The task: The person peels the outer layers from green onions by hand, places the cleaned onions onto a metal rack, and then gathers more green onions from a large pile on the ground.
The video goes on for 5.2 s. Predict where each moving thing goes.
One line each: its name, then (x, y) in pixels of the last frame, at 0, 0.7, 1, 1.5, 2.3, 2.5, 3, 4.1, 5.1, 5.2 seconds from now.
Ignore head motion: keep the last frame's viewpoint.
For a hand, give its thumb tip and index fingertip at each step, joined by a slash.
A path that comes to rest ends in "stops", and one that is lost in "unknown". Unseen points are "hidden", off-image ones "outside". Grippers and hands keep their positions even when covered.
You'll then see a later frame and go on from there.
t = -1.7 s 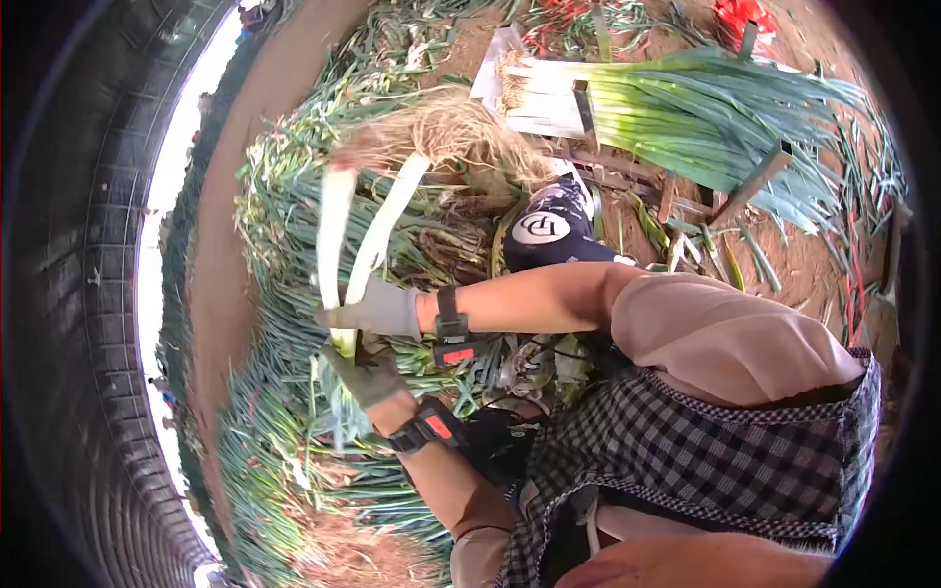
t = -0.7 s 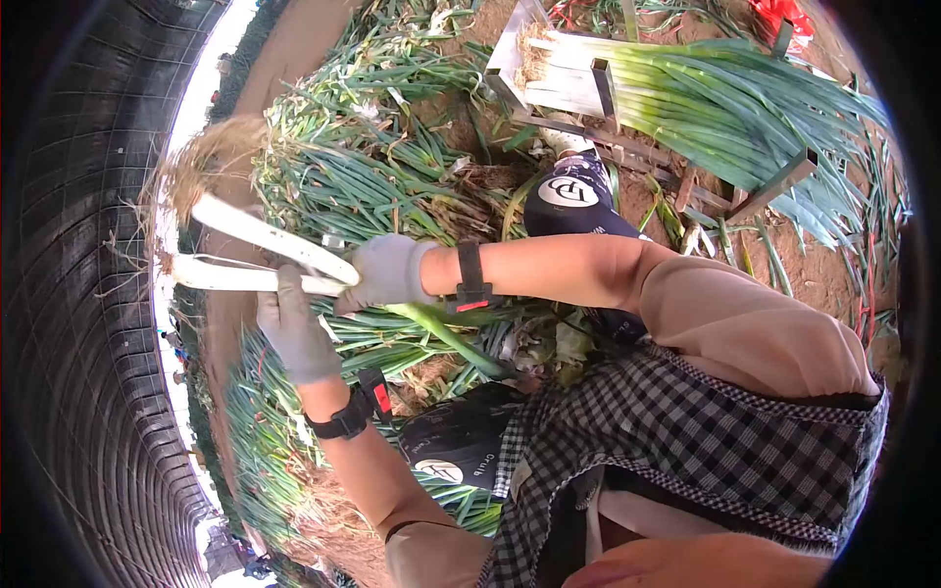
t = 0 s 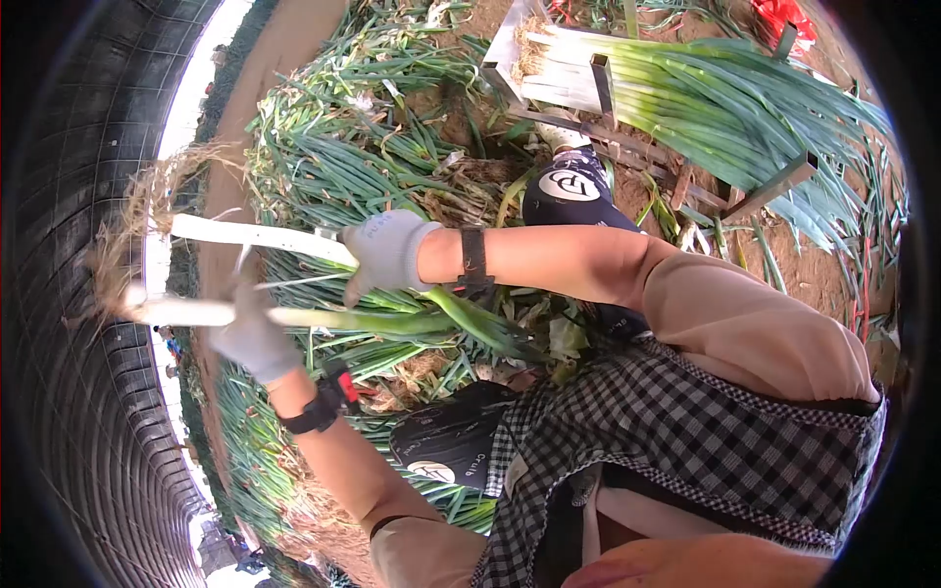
peeled green onion with roots: (375, 266) (385, 271) (382, 281) (346, 300) (314, 253) (320, 251) (332, 195) (290, 356) (652, 52) (643, 51)
peeled green onion with roots: (301, 318) (310, 330) (309, 311) (304, 326) (296, 346) (304, 345) (288, 350) (273, 343) (651, 66) (644, 65)
left hand: (237, 282)/(235, 276) (269, 251)/(268, 235) (263, 255)/(253, 229) (212, 255)/(208, 264) (248, 301)/(234, 276) (268, 309)/(252, 269) (187, 311)/(189, 271) (160, 395)/(151, 376) (256, 355)/(267, 315) (263, 378)/(269, 341)
right hand: (351, 303)/(363, 247) (369, 310)/(379, 295) (375, 322)/(386, 312) (393, 341)/(382, 329) (350, 274)/(351, 250) (336, 276)/(342, 276) (346, 220)/(350, 192) (342, 366)/(292, 314) (679, 58)/(667, 46) (676, 61)/(661, 39)

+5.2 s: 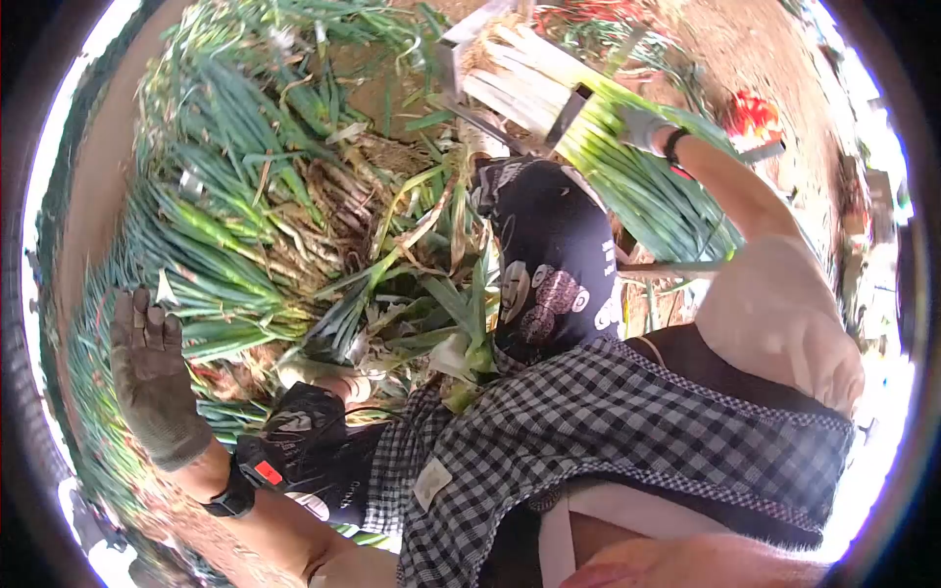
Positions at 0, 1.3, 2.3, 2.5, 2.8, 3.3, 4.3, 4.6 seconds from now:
thin green onion: hidden (200, 232) (250, 403) (262, 401) (225, 434) (225, 440) (224, 426) (225, 425)
left hand: (111, 346)/(124, 293) (229, 389)/(243, 379) (237, 406)/(241, 385) (234, 412)/(242, 388) (189, 457)/(194, 429) (206, 448)/(217, 428) (194, 430)/(203, 423) (198, 418)/(220, 420)
right hand: (617, 129)/(612, 106) (201, 258)/(216, 238) (265, 380)/(288, 364) (285, 359)/(297, 349) (395, 254)/(412, 240) (253, 432)/(242, 415) (301, 366)/(297, 361) (260, 395)/(244, 361)

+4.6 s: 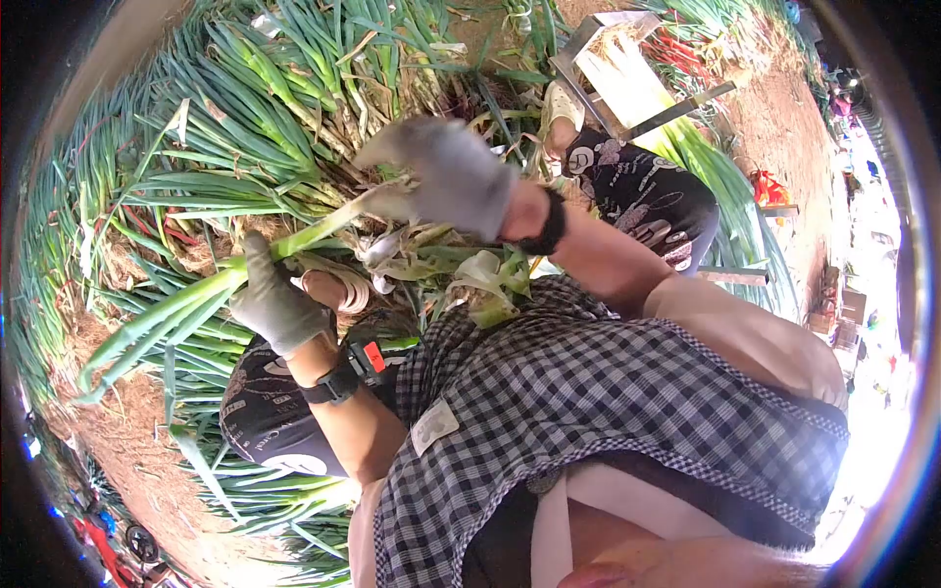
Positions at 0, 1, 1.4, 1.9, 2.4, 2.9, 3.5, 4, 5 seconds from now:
thin green onion: (279, 250) (293, 249) (272, 259) (260, 256) (277, 283) (243, 349) (159, 353) (139, 517) hidden
left hand: (247, 230)/(271, 245) (274, 230)/(274, 239) (229, 250)/(242, 260) (205, 270)/(221, 266) (214, 265)/(263, 248) (153, 358)/(182, 345) (103, 393)/(118, 358) (116, 561)/(110, 541) (281, 535)/(290, 536)
right hand: (373, 206)/(368, 162) (375, 181)/(364, 172) (413, 148)/(419, 143) (398, 109)/(399, 97) (390, 312)/(397, 324) (555, 317)/(563, 299) (343, 312)/(321, 277) (428, 144)/(438, 129) (443, 215)/(450, 201)

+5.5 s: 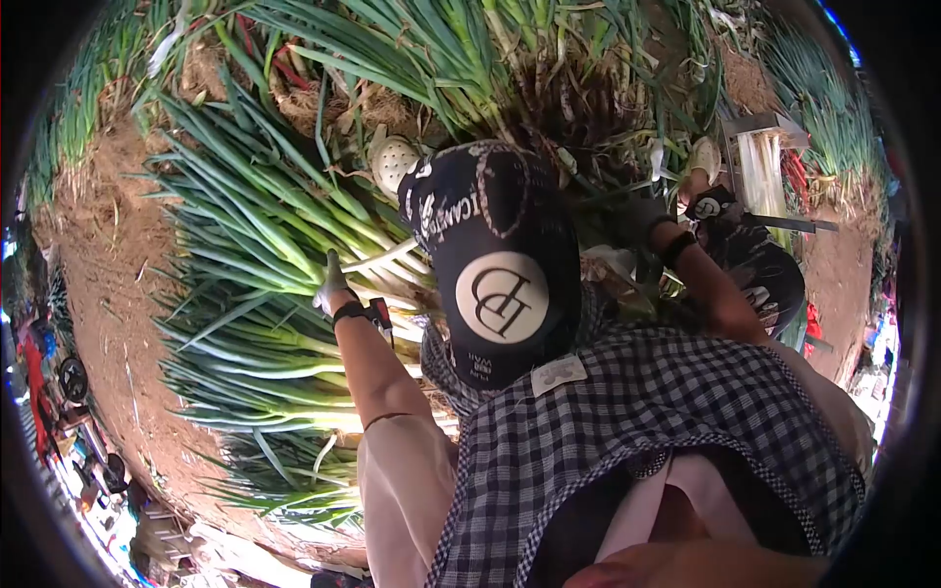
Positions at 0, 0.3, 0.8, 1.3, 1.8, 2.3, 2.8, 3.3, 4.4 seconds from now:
bunch of peeled green onions: (316, 273) (318, 288) (310, 319) (267, 372) hidden hidden hidden (884, 319) (814, 215)
left hand: (333, 251)/(320, 301) (340, 273)/(332, 282) (330, 314)/(327, 312) (312, 362)/(269, 338) (712, 176)/(682, 37) unknown
right hand: (603, 223)/(609, 222) (605, 228)/(612, 227) (602, 230)/(609, 225) (661, 133)/(646, 122) unknown

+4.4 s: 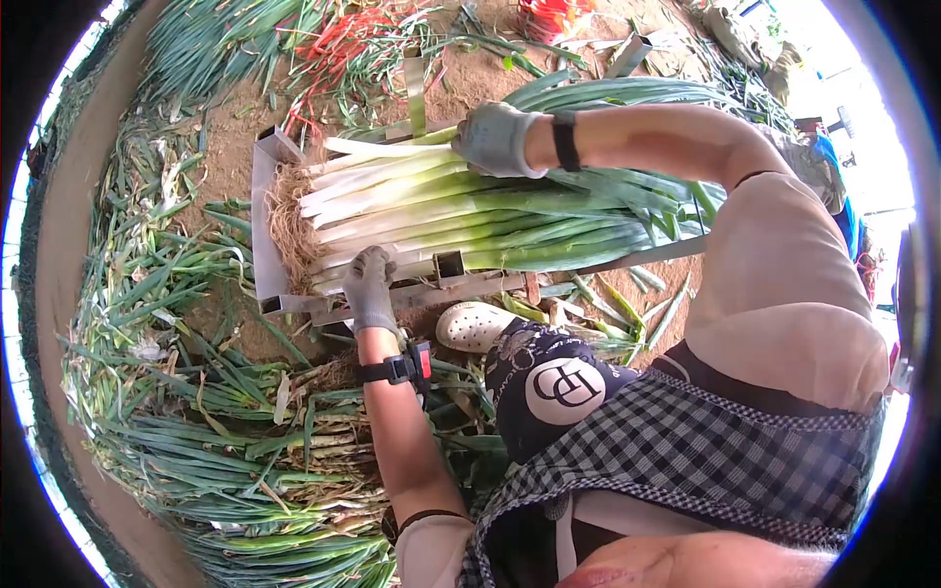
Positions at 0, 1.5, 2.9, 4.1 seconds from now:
bunch of peeled green onions: (470, 159) (477, 179) (465, 163) (453, 169)
left hand: (377, 250)/(377, 249) (360, 269)/(367, 262) (401, 221)/(385, 217) (337, 217)/(349, 237)
right hand: (484, 159)/(478, 149) (491, 213)/(487, 184) (501, 171)/(491, 146) (486, 136)/(488, 127)

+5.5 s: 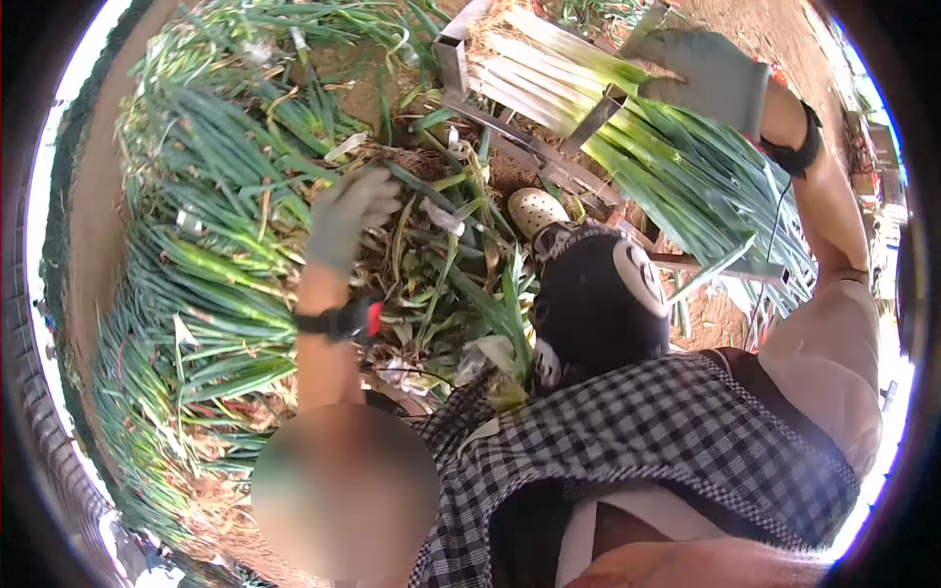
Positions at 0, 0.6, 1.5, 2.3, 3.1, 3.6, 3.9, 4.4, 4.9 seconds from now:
large leafy green onion: hidden hidden (277, 355) (296, 444) (323, 474) (282, 441) (272, 461) (289, 478) (303, 469)
left hand: (376, 176)/(383, 175) (197, 449)/(202, 428) (220, 432)/(232, 426) (341, 461)/(350, 451) (299, 499)/(296, 466) (281, 443)/(275, 430) (263, 468)/(251, 450) (285, 493)/(278, 457) (301, 507)/(309, 467)
right hand: (649, 92)/(630, 45) (379, 358)/(372, 320) (319, 391)/(316, 354) (309, 466)/(299, 437) (342, 483)/(331, 459) (409, 445)/(412, 418) (378, 412)/(367, 379) (332, 473)/(331, 460) (370, 428)/(365, 426)

